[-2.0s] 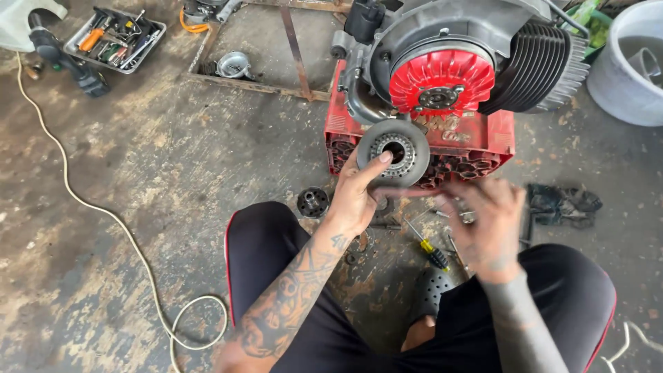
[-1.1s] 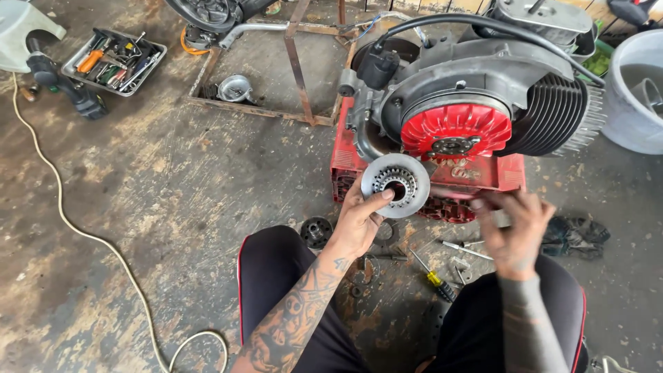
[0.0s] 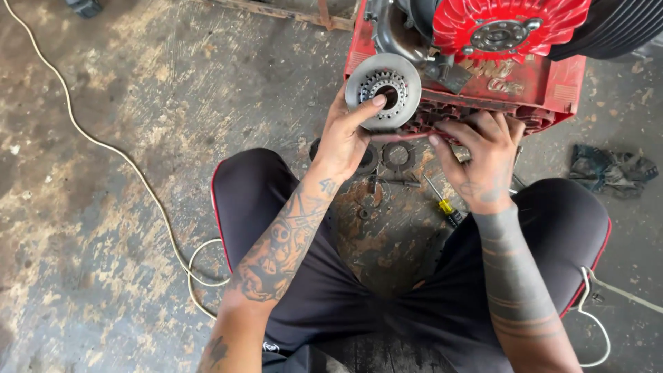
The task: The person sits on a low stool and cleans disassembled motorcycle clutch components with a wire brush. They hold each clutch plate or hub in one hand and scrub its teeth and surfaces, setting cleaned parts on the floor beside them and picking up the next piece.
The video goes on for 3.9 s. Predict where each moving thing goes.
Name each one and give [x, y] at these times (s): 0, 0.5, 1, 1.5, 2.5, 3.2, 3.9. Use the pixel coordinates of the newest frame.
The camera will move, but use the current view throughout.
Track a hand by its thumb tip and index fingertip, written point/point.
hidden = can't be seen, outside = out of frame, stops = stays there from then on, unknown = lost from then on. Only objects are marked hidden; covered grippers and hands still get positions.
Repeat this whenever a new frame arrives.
silver clutch hub with gear: [383, 92] [356, 137] [368, 133] [378, 132] [378, 129] [387, 141] [387, 140]
red-handled wire brush: [416, 136] [411, 151] [428, 130] [435, 129] [447, 123] [440, 144] [451, 141]
left hand: [382, 100]/[375, 74] [360, 152]/[346, 121] [379, 153]/[358, 118] [386, 154]/[381, 117] [389, 154]/[381, 121] [386, 161]/[389, 123] [392, 165]/[389, 127]
right hand: [432, 137]/[438, 128] [424, 150]/[424, 139] [440, 140]/[437, 136] [446, 141]/[456, 126] [459, 129]/[462, 122] [456, 147]/[458, 138] [467, 149]/[468, 138]

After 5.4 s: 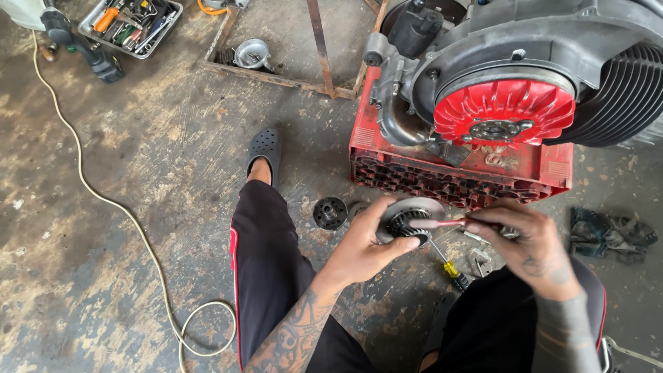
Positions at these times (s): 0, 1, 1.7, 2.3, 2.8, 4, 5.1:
silver clutch hub with gear: [410, 222] [417, 219] [394, 193] [361, 182] [366, 182] [376, 190] [393, 197]
red-handled wire brush: [453, 223] [451, 221] [427, 213] [396, 216] [399, 203] [428, 208] [415, 220]
left hand: [415, 244]/[416, 209] [421, 238]/[415, 200] [400, 216]/[378, 193] [349, 194]/[344, 170] [354, 191]/[350, 169] [342, 183]/[366, 171] [358, 204]/[380, 182]
right hand: [472, 231]/[471, 217] [465, 231]/[465, 224] [432, 231]/[426, 228] [403, 240]/[403, 241] [405, 225]/[405, 229] [442, 213]/[443, 203] [426, 226]/[427, 217]

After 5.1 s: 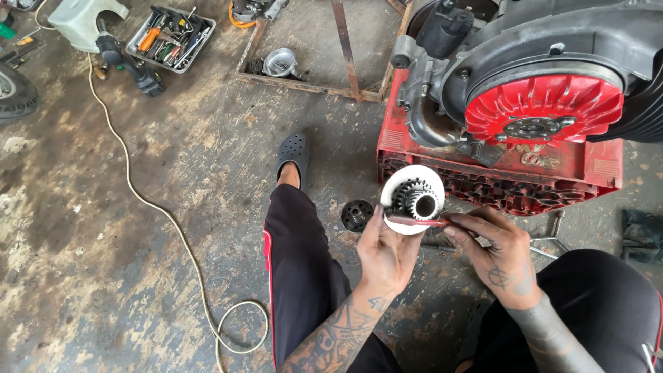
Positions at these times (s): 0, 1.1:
red-handled wire brush: [436, 223] [465, 218]
right hand: [447, 229]/[448, 219] [479, 227]/[482, 213]

